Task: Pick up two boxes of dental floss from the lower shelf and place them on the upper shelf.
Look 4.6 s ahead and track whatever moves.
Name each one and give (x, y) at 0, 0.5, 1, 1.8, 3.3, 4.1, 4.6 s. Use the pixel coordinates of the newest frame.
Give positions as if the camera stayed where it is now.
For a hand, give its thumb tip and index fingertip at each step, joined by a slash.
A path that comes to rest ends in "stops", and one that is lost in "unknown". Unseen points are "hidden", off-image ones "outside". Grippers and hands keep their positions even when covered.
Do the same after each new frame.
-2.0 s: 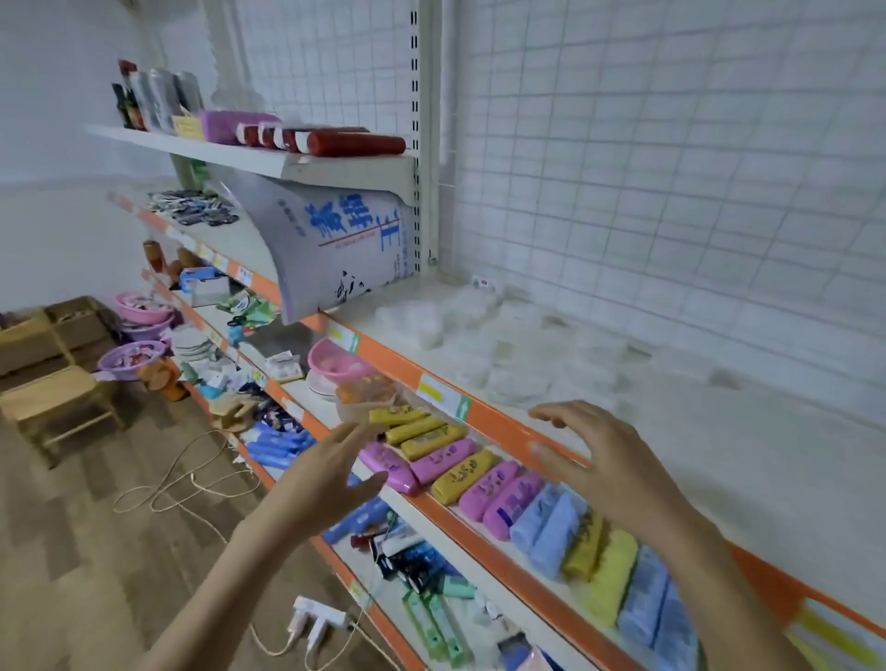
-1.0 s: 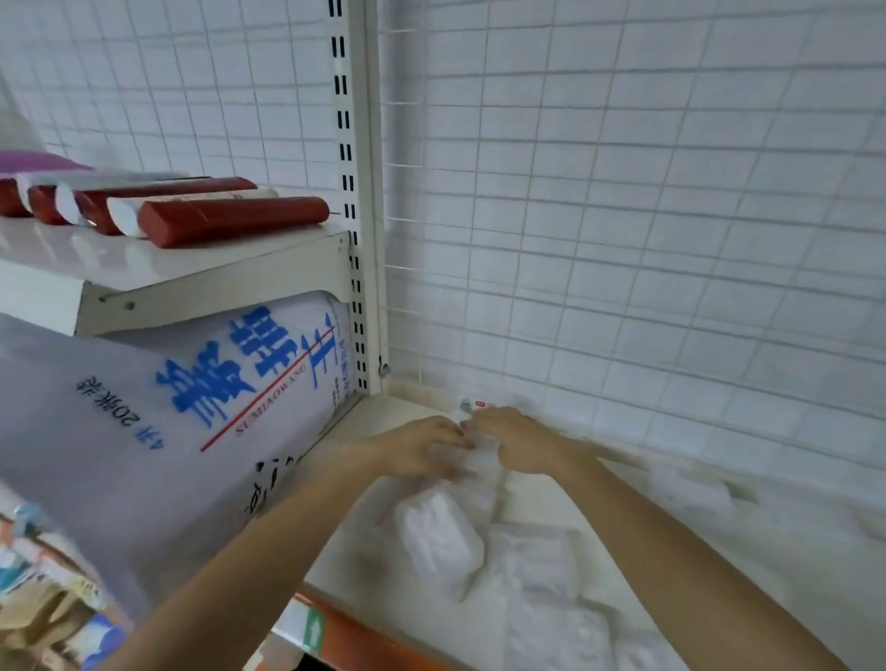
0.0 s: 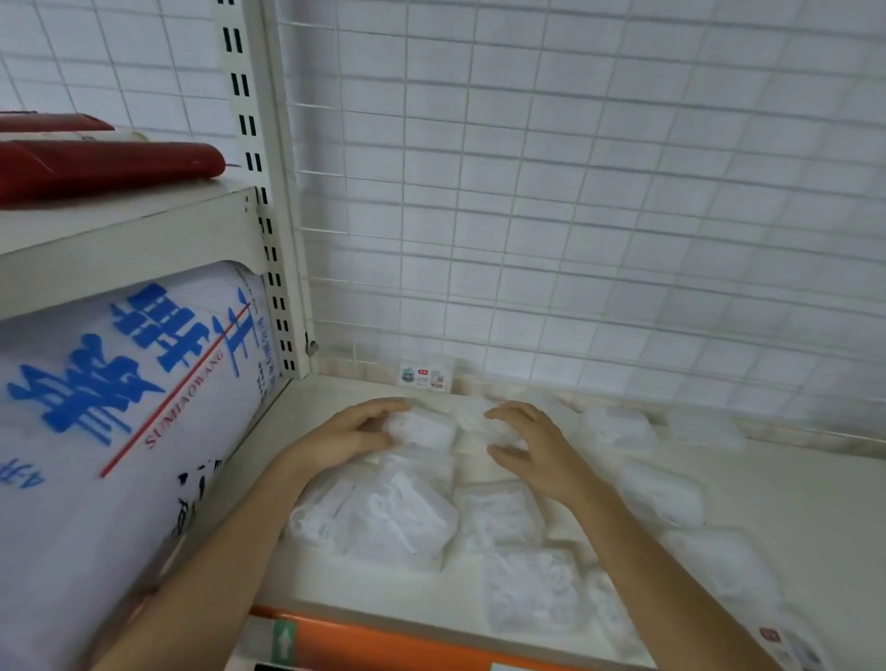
clear dental floss box: (419, 429) (403, 410) (391, 421) (409, 425) outside outside outside
clear dental floss box: (485, 419) (501, 429) (498, 438) (506, 435) hidden outside outside
left hand: (394, 442)/(411, 408) (378, 388)/(373, 418) (363, 378)/(359, 423) (397, 451)/(400, 400) outside outside outside
right hand: (489, 447)/(482, 417) (531, 404)/(514, 410) (520, 419)/(513, 417) (513, 469)/(512, 415) unknown

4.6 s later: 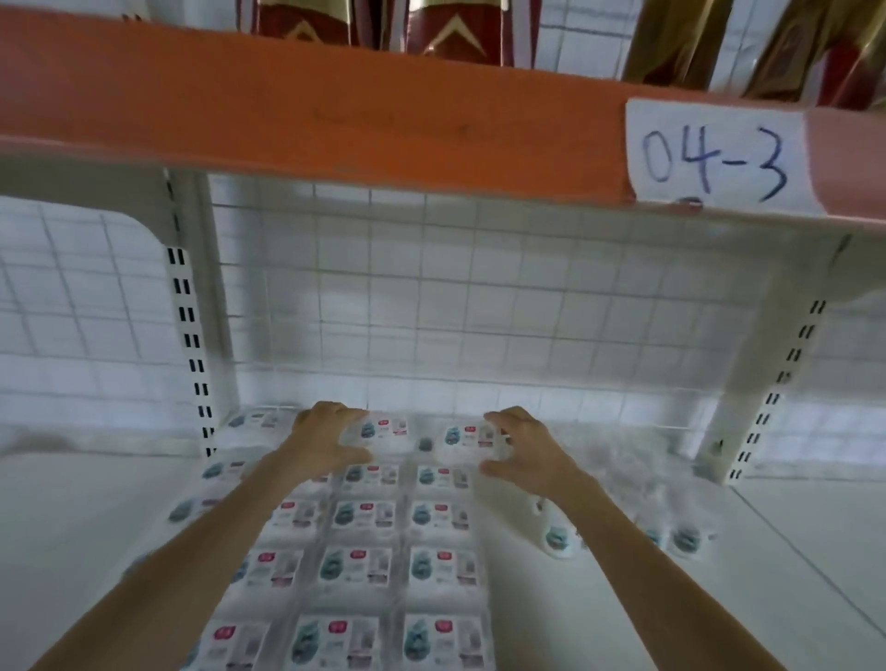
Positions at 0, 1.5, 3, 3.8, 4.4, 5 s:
clear dental floss box: (468, 439) (438, 442) hidden hidden hidden hidden

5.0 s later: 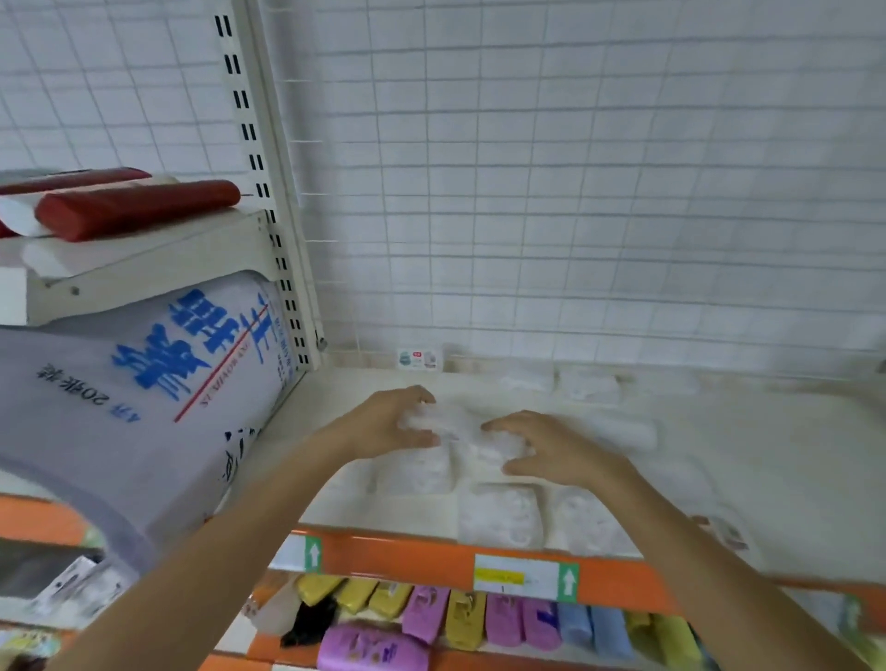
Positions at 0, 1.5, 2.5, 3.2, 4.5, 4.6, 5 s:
clear dental floss box: (443, 422) (465, 415) outside outside outside outside outside
clear dental floss box: (498, 443) (564, 419) hidden hidden outside outside outside
left hand: (440, 438)/(436, 403) (445, 435)/(456, 383) outside outside outside outside outside
right hand: (499, 470)/(480, 425) (575, 443)/(574, 386) unknown

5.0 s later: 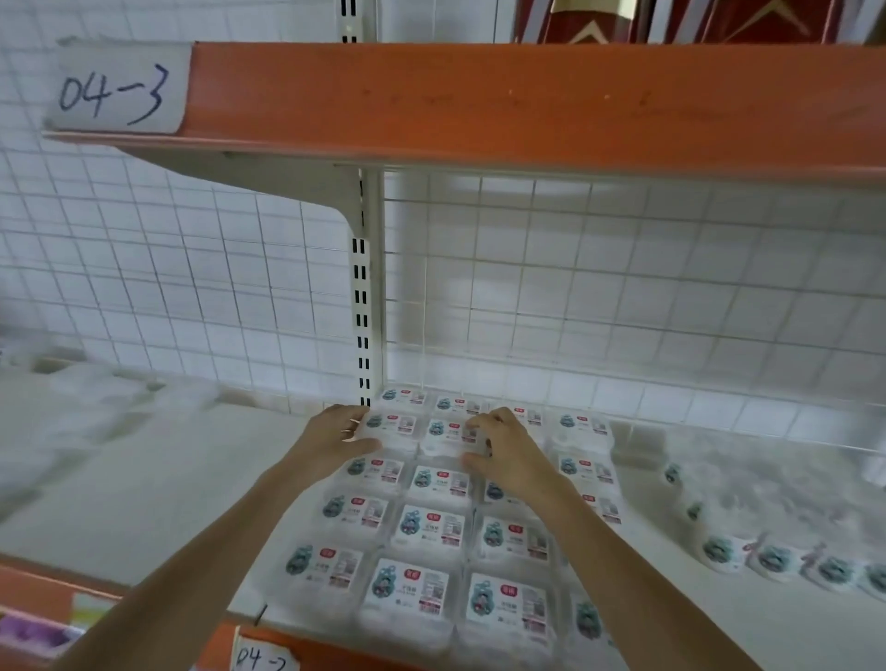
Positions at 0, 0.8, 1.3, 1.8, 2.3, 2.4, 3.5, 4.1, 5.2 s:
clear dental floss box: (52, 373) (52, 373) (52, 373) (52, 373) (52, 373) (52, 373) (52, 373) (84, 379) (5, 376)
clear dental floss box: (105, 384) (105, 384) (105, 384) (105, 384) (105, 384) (105, 384) (105, 384) (106, 389) (64, 388)
left hand: (380, 445)/(375, 415) (367, 442)/(354, 401) outside/(314, 622) outside outside outside outside (63, 391)/(91, 362) outside/(8, 364)
right hand: (462, 452)/(464, 420) (451, 455)/(467, 421) outside/(471, 641) outside outside outside (50, 369)/(68, 350) (96, 409)/(119, 379) (69, 367)/(82, 379)

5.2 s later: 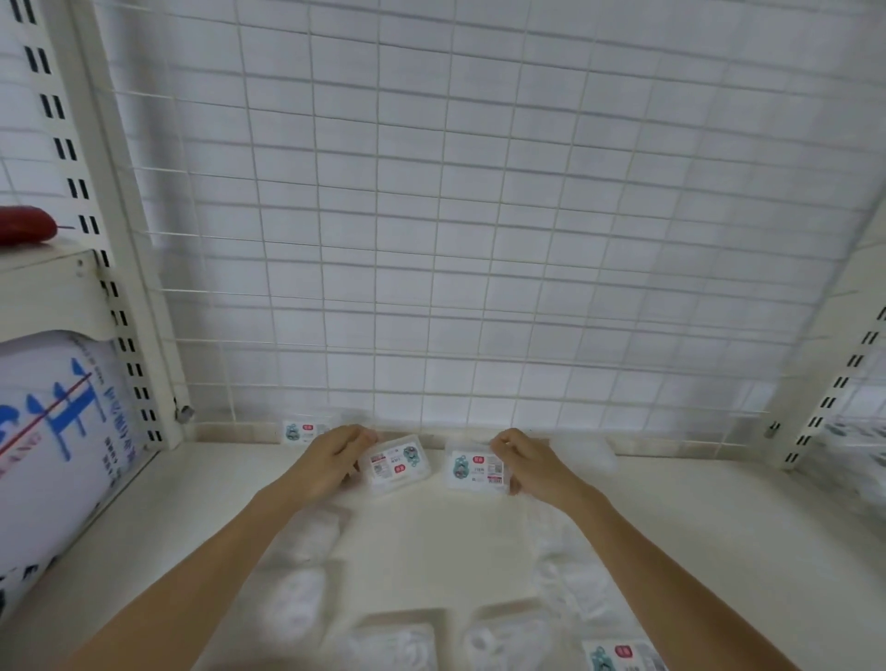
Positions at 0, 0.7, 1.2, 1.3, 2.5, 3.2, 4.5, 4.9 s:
clear dental floss box: (396, 463) (403, 461) (651, 531) (748, 592) outside outside outside outside
clear dental floss box: (478, 469) (484, 470) (854, 608) outside hidden outside outside outside
left hand: (372, 431)/(383, 445) (390, 495)/(389, 442) (648, 589)/(659, 503) (760, 659)/(757, 553) outside outside outside outside
right hand: (493, 442)/(492, 453) (490, 497)/(493, 441) (855, 659)/(884, 574) outside unknown

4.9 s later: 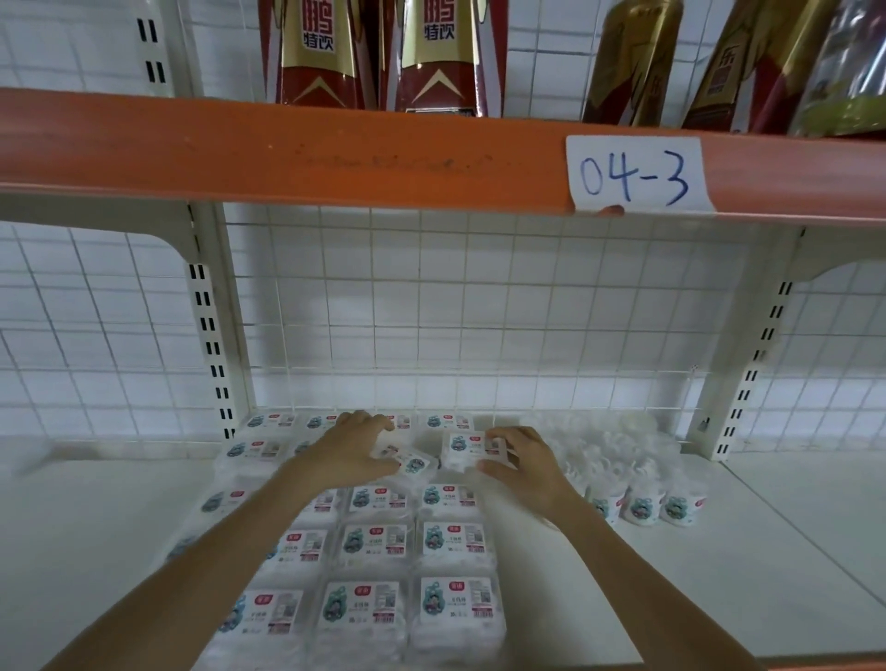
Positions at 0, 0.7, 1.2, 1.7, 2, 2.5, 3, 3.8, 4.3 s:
clear dental floss box: (406, 462) (400, 464) (389, 453) (389, 452) (386, 453) (386, 453) (386, 453) hidden hidden
clear dental floss box: (472, 448) (471, 442) (468, 457) (448, 452) (447, 452) (447, 452) (447, 452) hidden hidden
left hand: (401, 463)/(396, 424) (423, 494)/(384, 443) (374, 477)/(394, 427) (379, 460)/(386, 432) (377, 459)/(384, 432) (369, 455)/(373, 418) outside unknown
right hand: (480, 462)/(485, 436) (476, 458)/(483, 433) (472, 470)/(480, 448) (455, 464)/(464, 443) (453, 464)/(463, 442) (446, 479)/(459, 440) outside unknown

